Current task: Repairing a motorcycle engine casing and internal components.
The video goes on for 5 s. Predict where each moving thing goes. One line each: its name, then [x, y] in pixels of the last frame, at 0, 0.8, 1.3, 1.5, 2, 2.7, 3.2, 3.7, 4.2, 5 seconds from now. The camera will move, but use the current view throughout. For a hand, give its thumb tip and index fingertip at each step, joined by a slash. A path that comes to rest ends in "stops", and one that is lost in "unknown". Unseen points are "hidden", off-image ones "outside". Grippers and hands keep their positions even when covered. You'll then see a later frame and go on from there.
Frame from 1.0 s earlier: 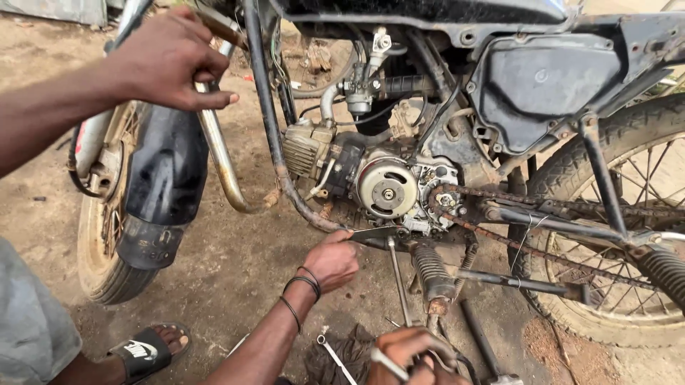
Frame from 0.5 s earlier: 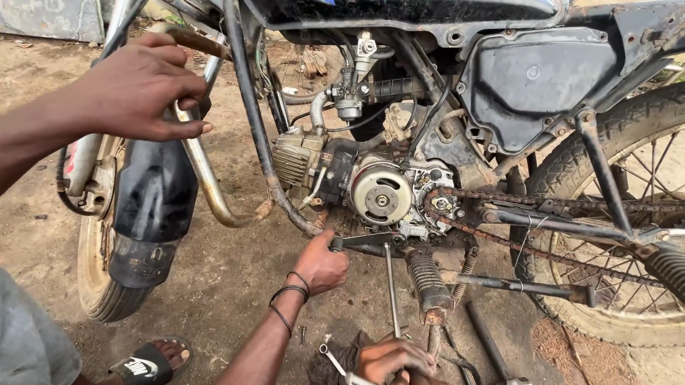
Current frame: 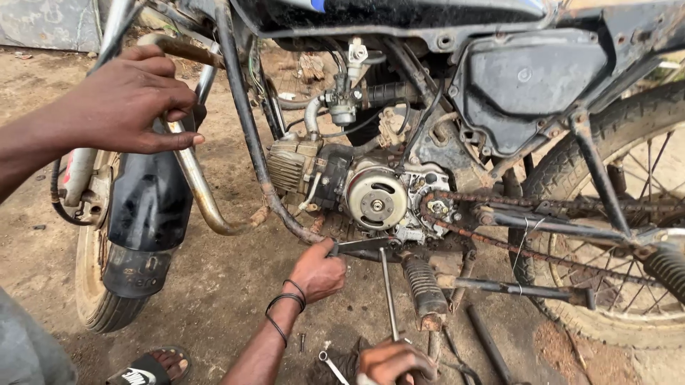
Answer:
metal T-handle socket wrench: [392, 312] [381, 302] [379, 331] [377, 333] [363, 339] [364, 333] [368, 340] [373, 335] [377, 328] [376, 325]
left hand: [318, 265]/[307, 271] [322, 267]/[305, 273] [317, 264]/[302, 269] [313, 260]/[301, 269] [306, 333]/[319, 317] [315, 254]/[310, 259] [312, 247]/[310, 252] [308, 237]/[329, 251] [302, 231]/[308, 249] [312, 235]/[321, 245]
right hand: [412, 349]/[429, 360] outside/[381, 356] unknown

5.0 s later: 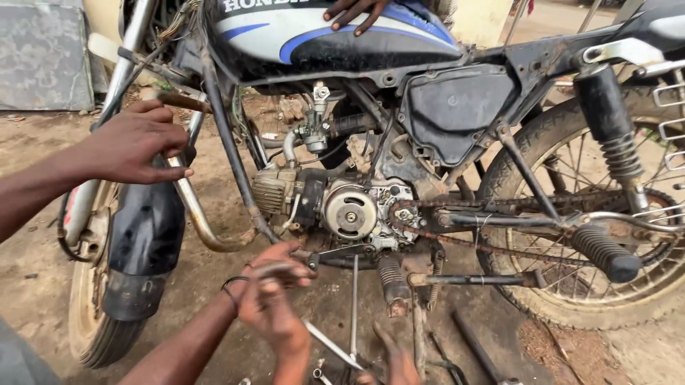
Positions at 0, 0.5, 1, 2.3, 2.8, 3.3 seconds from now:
metal T-handle socket wrench: [354, 319] [351, 295] [357, 331] [349, 332] [350, 318] [346, 346]
left hand: [293, 245]/[302, 254] [279, 241]/[313, 263] [276, 247]/[310, 274] [271, 263]/[312, 289] stops

